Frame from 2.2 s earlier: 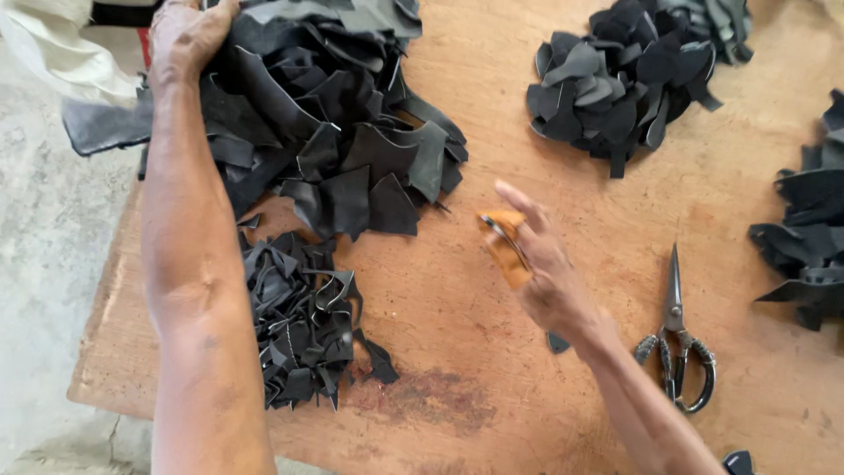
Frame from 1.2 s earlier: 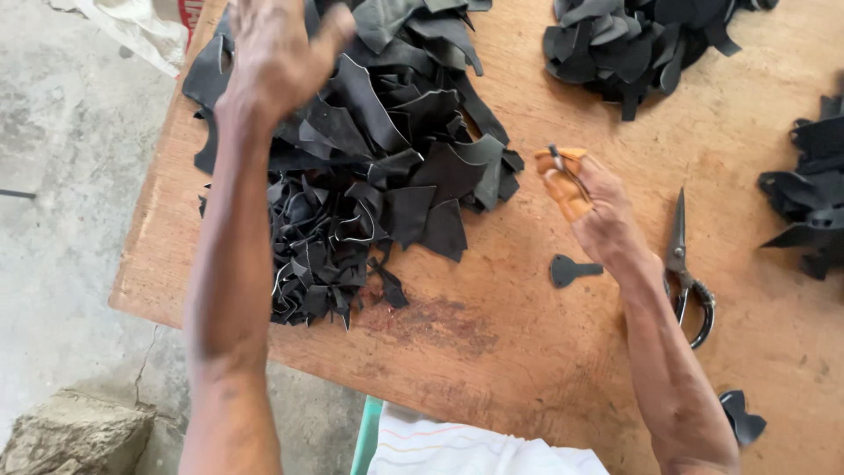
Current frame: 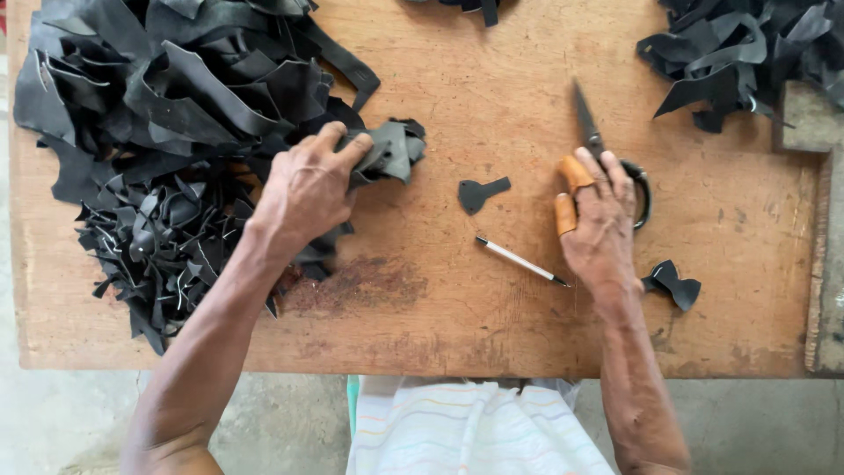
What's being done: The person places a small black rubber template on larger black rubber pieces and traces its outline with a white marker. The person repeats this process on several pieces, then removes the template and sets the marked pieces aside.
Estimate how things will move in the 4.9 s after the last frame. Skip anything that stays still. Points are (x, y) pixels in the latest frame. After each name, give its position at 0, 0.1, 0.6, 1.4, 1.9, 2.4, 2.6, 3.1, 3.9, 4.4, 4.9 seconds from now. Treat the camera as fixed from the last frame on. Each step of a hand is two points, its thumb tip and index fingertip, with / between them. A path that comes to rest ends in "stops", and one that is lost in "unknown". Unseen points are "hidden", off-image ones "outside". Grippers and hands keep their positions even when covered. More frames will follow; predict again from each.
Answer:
white marker with black ends: (522, 261) (522, 261) (530, 258) (515, 235) (515, 235) (522, 229) (505, 240) (537, 200) (499, 78) stops
scissors with wrapped handles: (601, 158) (629, 157) (657, 169) (649, 165) (691, 138) stops
small black rubber template: (480, 194) (480, 194) (480, 194) (480, 194) (480, 194) (480, 194) (480, 194) (480, 194) (474, 202) (561, 204) (482, 253)
curved fin-shaped black rubber piece: hidden hidden hidden hidden hidden (364, 168) (357, 151) (373, 156) (358, 151) (461, 245) (449, 242)
small bunch of black rubber pieces: (369, 165) (386, 179) (391, 195) (385, 196) (376, 188) (369, 183) (365, 172) (378, 182) (373, 172) stops
pair of orange leather finger guards: (571, 191) (596, 191) (555, 268) (641, 207) (622, 188) (545, 240) (523, 252) (562, 224) (500, 205) (589, 224) (521, 257)
left hand: (341, 189)/(367, 138) (353, 206)/(383, 154) (430, 264)/(404, 185) (437, 242)/(429, 204) (431, 243)/(428, 202) (401, 235)/(417, 185) (399, 210)/(414, 161) (369, 175)/(364, 131) (351, 166)/(318, 127) (445, 235)/(436, 222) (426, 228)/(431, 211)
right hand: (559, 194)/(568, 159) (582, 194)/(592, 161) (540, 272)/(543, 246) (614, 219)/(649, 180) (600, 203)/(623, 166) (531, 241)/(531, 222) (515, 249)/(515, 229) (550, 223)/(549, 202) (493, 210)/(495, 190) (564, 222)/(570, 206) (505, 265)/(510, 244)

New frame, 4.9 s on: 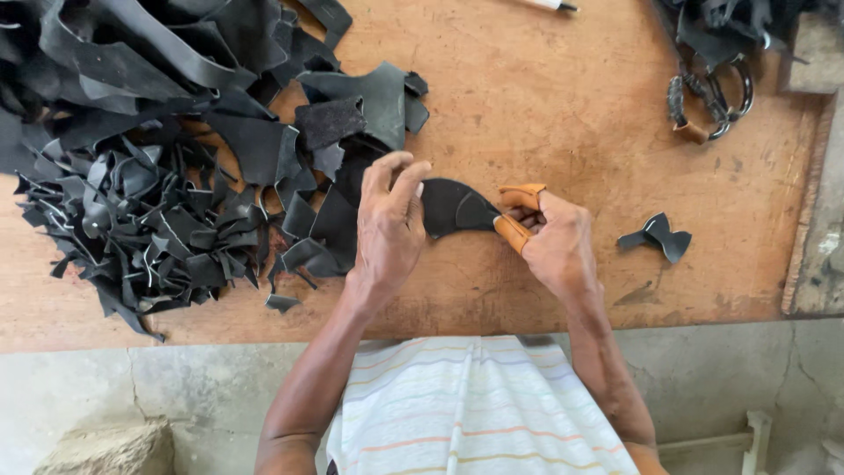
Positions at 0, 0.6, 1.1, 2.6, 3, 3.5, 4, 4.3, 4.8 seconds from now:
curved fin-shaped black rubber piece: (448, 207) (446, 202) (477, 196) stops
pair of orange leather finger guards: (518, 215) (517, 212) (525, 214) (534, 212) (536, 212) (546, 230) (521, 224) (515, 224) (529, 173)
left hand: (418, 190)/(424, 170) (455, 229)/(461, 206) (470, 273)/(474, 226) (453, 232)/(450, 172) (456, 229)/(452, 176) (492, 200)/(484, 189) (498, 218)/(498, 197) (487, 208)/(487, 196) (506, 175)/(504, 167)
right hand: (501, 224)/(507, 201) (498, 225)/(509, 201) (508, 224)/(513, 204) (508, 225)/(520, 204) (513, 224)/(524, 199) (553, 235)/(496, 187) (513, 197)/(516, 165) (501, 201)/(479, 194) (506, 193)/(524, 164)

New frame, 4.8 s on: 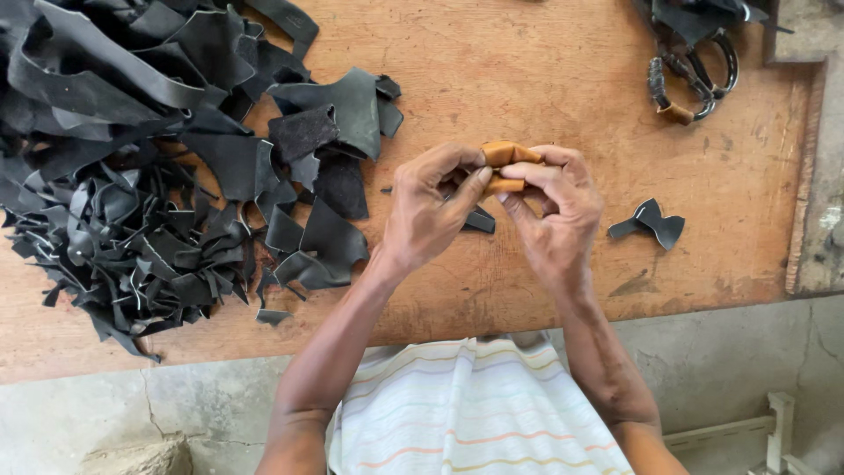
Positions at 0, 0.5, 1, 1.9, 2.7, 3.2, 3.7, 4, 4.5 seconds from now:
white marker with black ends: hidden outside (525, 68) (517, 188) (512, 188) stops
pair of orange leather finger guards: (506, 169) (565, 108) (568, 125) stops
left hand: (488, 172)/(485, 165) (476, 151)/(475, 128) (409, 170)/(409, 155) (434, 223)/(446, 202) (435, 224)/(443, 202) (435, 225)/(447, 204) (441, 259)/(466, 211) (426, 238)/(452, 197) (430, 237)/(455, 206)
right hand: (490, 191)/(506, 159) (551, 133)/(564, 109) (515, 27)/outside (496, 224)/(513, 205) stops

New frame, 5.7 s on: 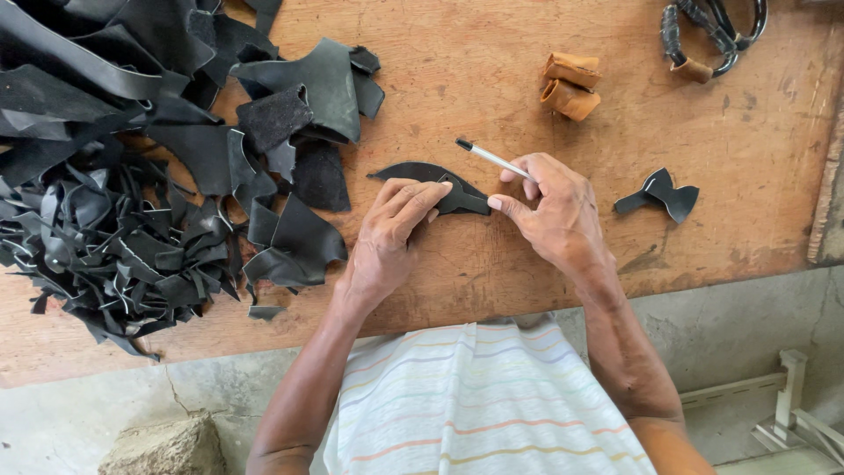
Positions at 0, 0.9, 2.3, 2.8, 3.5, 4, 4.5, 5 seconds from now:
white marker with black ends: (501, 162) (576, 161) (499, 183) (478, 197) (483, 180) (505, 159) (488, 170) (521, 149)
left hand: (421, 221)/(448, 182) (457, 254)/(473, 201) (484, 264)/(484, 210) (492, 268)/(491, 222) (491, 269)/(490, 223) (486, 259)/(482, 207) (486, 267)/(487, 215) (478, 255)/(478, 203)
right hand: (490, 205)/(509, 179) (528, 177)/(528, 162) (461, 195)/(459, 184) (446, 212)/(446, 196) (447, 197)/(448, 187) (466, 168)/(467, 161) (452, 182)/(453, 171) (475, 162)/(476, 153)

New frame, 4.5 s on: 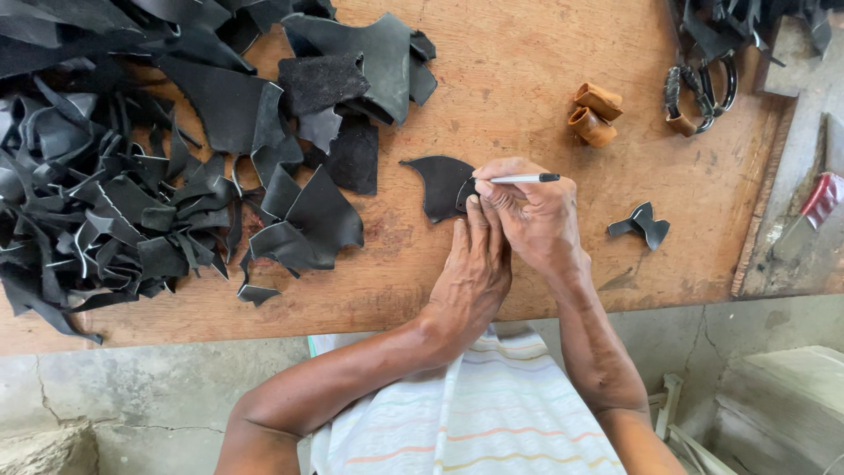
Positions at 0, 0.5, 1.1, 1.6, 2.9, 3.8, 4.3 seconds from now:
white marker with black ends: (517, 178) (549, 165) (540, 180) (549, 206) (532, 176) (558, 221) (546, 230)
left hand: (486, 272)/(494, 222) (483, 259)/(491, 210) (474, 260)/(491, 210) (470, 270)/(494, 208) (471, 262)/(494, 210) (460, 223)/(492, 213) (452, 203)/(486, 200)
right hand: (479, 184)/(482, 174) (503, 169)/(504, 161) (499, 180)/(501, 173) (511, 205)/(514, 196) (498, 178)/(500, 171) (518, 219)/(523, 211) (509, 226)/(515, 215)

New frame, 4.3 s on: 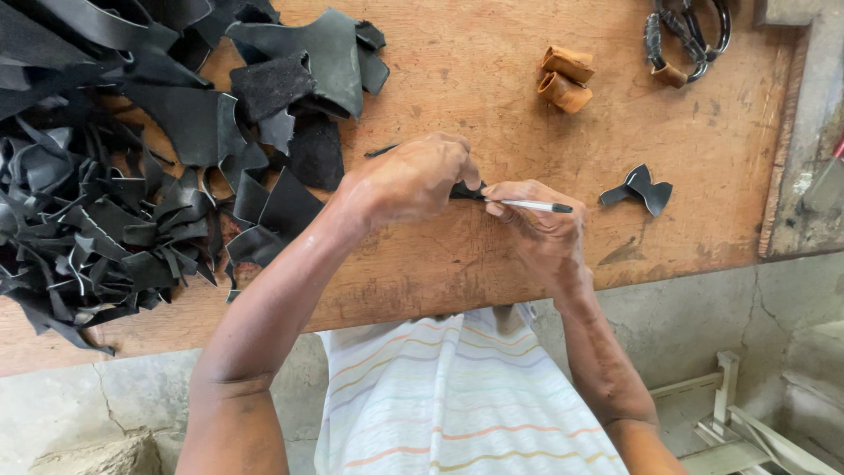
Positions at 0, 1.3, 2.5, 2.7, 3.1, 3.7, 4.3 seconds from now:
white marker with black ends: (527, 205) (493, 203) (492, 174) (501, 164) (560, 149) (589, 154) (491, 198)
small black rubber template: (463, 191) hidden (458, 176) (464, 174) (530, 142) (550, 148) (455, 211)
curved fin-shaped black rubber piece: (388, 152) (388, 152) (388, 152) (422, 172) (439, 171) (459, 187) (459, 187)
left hand: (433, 189)/(469, 182) (460, 203)/(467, 187) (409, 161)/(437, 153) (390, 157)/(403, 127) (424, 210)/(398, 140) (426, 246)/(421, 229) (407, 246)/(409, 230)
right hand: (490, 205)/(493, 193) (453, 205)/(452, 190) (471, 195)/(491, 172) (482, 182)/(500, 174) (535, 165)/(547, 169) (555, 175)/(568, 172) (484, 216)/(490, 211)

